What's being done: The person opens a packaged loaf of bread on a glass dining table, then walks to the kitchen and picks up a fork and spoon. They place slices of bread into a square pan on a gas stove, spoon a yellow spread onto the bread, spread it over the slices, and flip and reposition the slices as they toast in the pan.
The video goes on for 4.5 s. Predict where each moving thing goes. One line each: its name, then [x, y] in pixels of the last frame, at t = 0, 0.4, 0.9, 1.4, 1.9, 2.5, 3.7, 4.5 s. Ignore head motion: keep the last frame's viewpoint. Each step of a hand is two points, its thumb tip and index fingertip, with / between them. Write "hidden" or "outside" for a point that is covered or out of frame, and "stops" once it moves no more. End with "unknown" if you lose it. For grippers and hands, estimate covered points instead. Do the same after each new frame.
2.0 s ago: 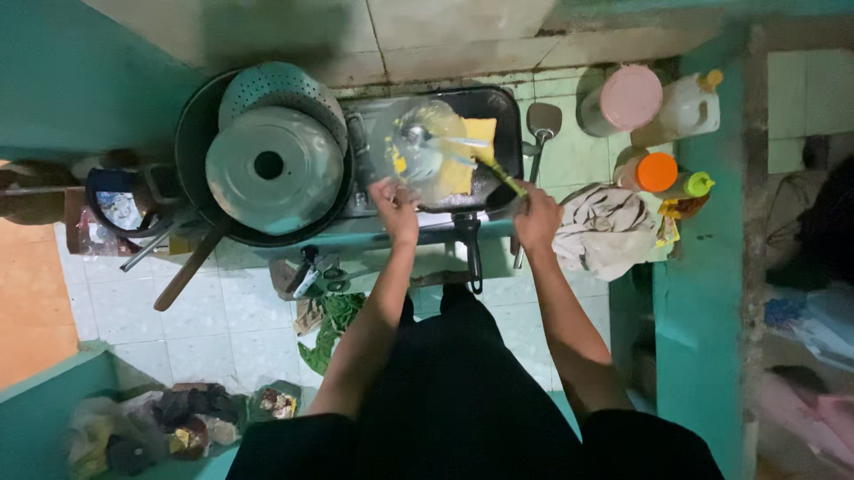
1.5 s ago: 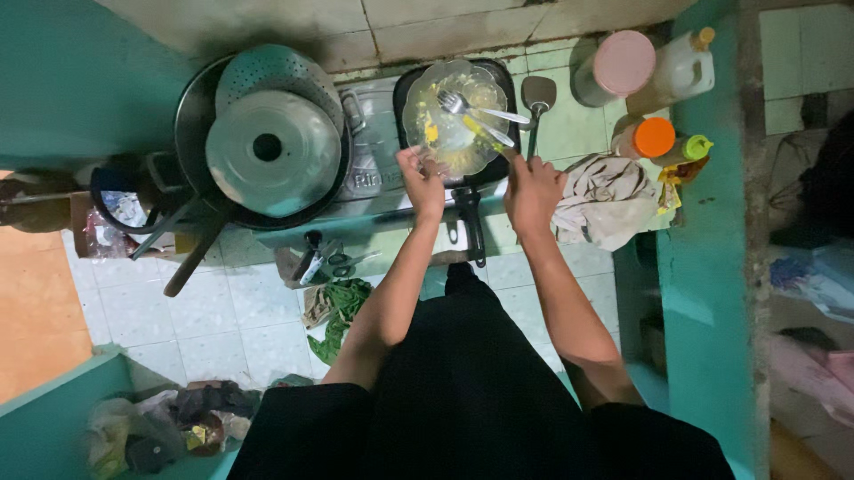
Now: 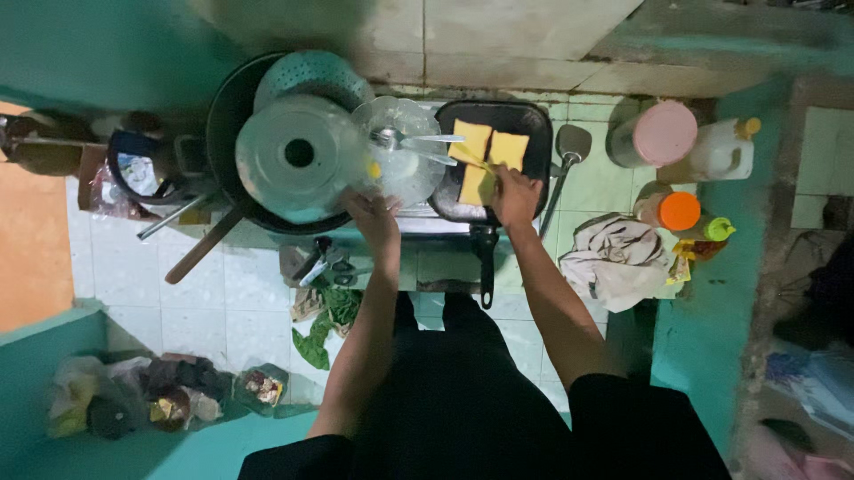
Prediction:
clear glass plate: [395, 151] [404, 135] [402, 141] [412, 171] [405, 240] [400, 229] [399, 219] [399, 219]
yellow plastic spoon: [475, 160] [488, 133] [510, 158] [516, 180] [445, 248] [418, 269] [406, 240] [480, 148]
metal fork: [420, 151] [432, 134] [435, 140] [442, 178] [417, 256] [411, 231] [403, 211] [403, 211]
metal spoon: [415, 137] [426, 121] [430, 127] [440, 163] [413, 245] [409, 224] [407, 209] [407, 209]
left hand: [378, 197]/[359, 185] [390, 181]/[371, 172] [391, 185]/[371, 176] [391, 208]/[380, 204] [370, 268]/[364, 257] [382, 252]/[373, 248] [422, 281]/[418, 270] [476, 192]/[473, 175]
right hand: [498, 185]/[496, 169] [509, 160]/[508, 147] [522, 177]/[517, 166] [533, 209]/[532, 198] [462, 275]/[462, 263] [435, 290]/[431, 277] [425, 273]/[420, 258] [469, 184]/[488, 169]

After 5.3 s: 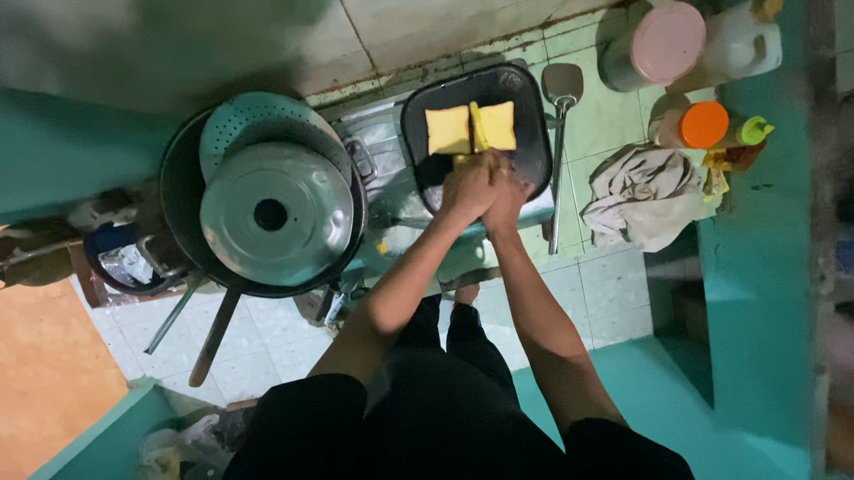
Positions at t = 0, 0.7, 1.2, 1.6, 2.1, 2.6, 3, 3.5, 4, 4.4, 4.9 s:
yellow plastic spoon: [478, 129] [478, 148] [433, 221] [425, 248] [419, 257] [437, 234] [492, 182] [481, 190] [481, 202] [486, 209] [512, 206]
left hand: [501, 166]/[487, 159] [497, 192]/[487, 179] [465, 265]/[451, 245] [431, 290]/[410, 271] [405, 282]/[393, 269] [436, 279]/[428, 265] [497, 229]/[486, 206] [512, 233]/[499, 209] [516, 240]/[503, 214] [524, 252]/[510, 224] [528, 247]/[515, 221]
right hand: [482, 174]/[492, 151] [481, 191]/[488, 172] [447, 264]/[455, 240] [451, 269]/[444, 251] [450, 272]/[439, 263] [461, 264]/[455, 253] [493, 224]/[504, 203] [493, 227]/[504, 212] [503, 238]/[509, 222] [508, 244]/[511, 226] [530, 248]/[532, 223]

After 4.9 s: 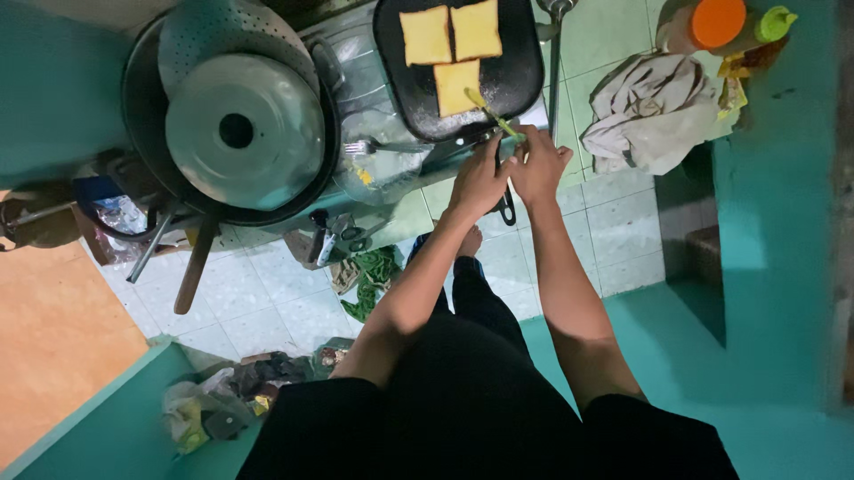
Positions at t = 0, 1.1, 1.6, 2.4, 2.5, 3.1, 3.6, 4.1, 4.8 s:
yellow plastic spoon: [492, 115] [389, 170] [389, 188] [472, 59] [486, 47] [498, 24] [503, 40] [472, 62] [393, 168]
left hand: [511, 159]/[497, 133] [415, 200]/[407, 179] [423, 212]/[410, 197] [495, 121]/[483, 94] [502, 105]/[490, 81] [516, 82]/[504, 55] [504, 88]/[489, 59] [498, 119]/[481, 89] [424, 197]/[416, 175]
right hand: [513, 161]/[515, 132] [419, 199]/[414, 178] [428, 205]/[420, 197] [484, 116]/[488, 96] [492, 95]/[496, 77] [499, 78]/[514, 56] [509, 84]/[517, 66] [490, 110]/[495, 99] [430, 192]/[417, 171]

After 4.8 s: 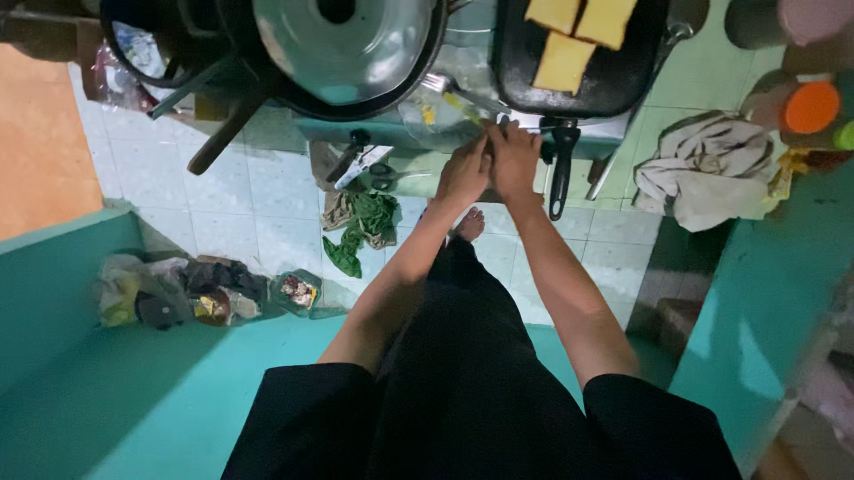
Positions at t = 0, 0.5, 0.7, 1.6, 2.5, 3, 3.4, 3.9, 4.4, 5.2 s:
yellow plastic spoon: [467, 112] [460, 141] [466, 121] [619, 29] [644, 8] [647, 8] [655, 27] [491, 117] [457, 125] [441, 120]
metal spoon: [467, 93] [467, 93] [467, 93] [467, 93] [467, 93] [467, 93] [467, 93] [467, 93] [467, 93] [451, 82]
left hand: [487, 154]/[487, 128] [481, 167]/[470, 141] [487, 165]/[478, 137] [609, 110]/[612, 77] [616, 83]/[610, 48] [617, 82]/[607, 51] [599, 89]/[591, 60] [486, 152]/[475, 132] [447, 151]/[417, 141] [421, 140]/[417, 130]
right hand: [491, 152]/[489, 125] [487, 167]/[482, 149] [496, 156]/[487, 143] [603, 89]/[616, 73] [605, 77]/[619, 55] [609, 74]/[631, 54] [631, 84]/[634, 77] [505, 155]/[502, 144] [486, 156]/[484, 136] [479, 109]/[483, 93]

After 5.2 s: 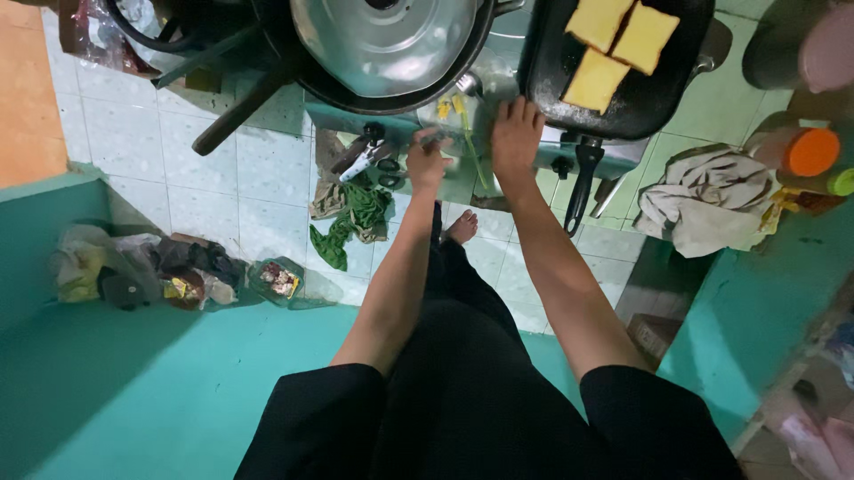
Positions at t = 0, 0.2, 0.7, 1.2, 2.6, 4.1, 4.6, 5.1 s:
metal fork: [480, 93] [480, 95] [509, 114] [522, 105] [580, 63] [539, 83] [582, 75] [528, 91]
metal spoon: [475, 88] [475, 89] [508, 106] [527, 99] [651, 89] [609, 97] [659, 101] [633, 112]
slice of bread: [595, 81] [595, 81] [595, 81] [595, 81] [595, 81] [588, 70] [650, 69] [590, 78]
left hand: [437, 144]/[433, 133] [431, 144]/[418, 135] [474, 155]/[468, 142] [522, 142]/[513, 138] [564, 80]/[565, 74] [531, 93]/[528, 74] [567, 91]/[570, 85] [511, 102]/[510, 92]
right hand: [502, 120]/[508, 104] [505, 111]/[508, 104] [513, 132]/[505, 145] [524, 145]/[518, 150] [664, 117]/[664, 117] [625, 113]/[624, 110] [670, 120]/[671, 117] [649, 138]/[656, 125]

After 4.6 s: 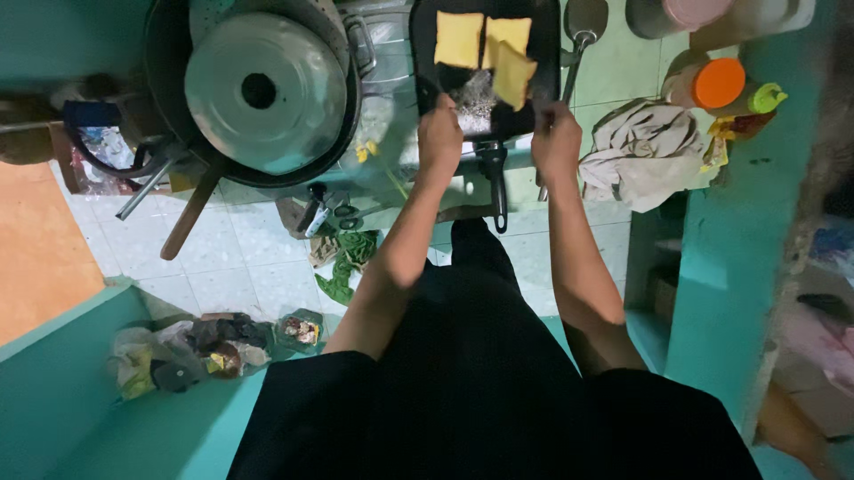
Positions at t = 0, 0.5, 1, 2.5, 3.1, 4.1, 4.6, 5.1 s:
metal fork: [464, 93] [425, 119] [440, 101] [464, 44] [453, 50] [409, 44] [430, 44] [430, 59]
metal spoon: [532, 97] [517, 111] [513, 102] [531, 40] [520, 45] [501, 41] [493, 43] [481, 40]
slice of bread: [511, 75] [468, 96] [474, 90] stops
slice of bread: [508, 35] [508, 35] [508, 35] [506, 29] [482, 33] [513, 30] stops
left hand: [448, 115]/[451, 109] [407, 137]/[406, 128] [429, 128]/[426, 108] [453, 67]/[452, 59] [448, 66]/[446, 61] [418, 70]/[410, 52] [431, 69]/[420, 58] [426, 76]/[417, 65]
right hand: [543, 112]/[543, 109] [534, 131]/[537, 118] [528, 120]/[526, 117] [548, 69]/[547, 65] [534, 65]/[532, 62] [513, 69]/[517, 58] [508, 59]/[509, 48] [505, 66]/[504, 54]

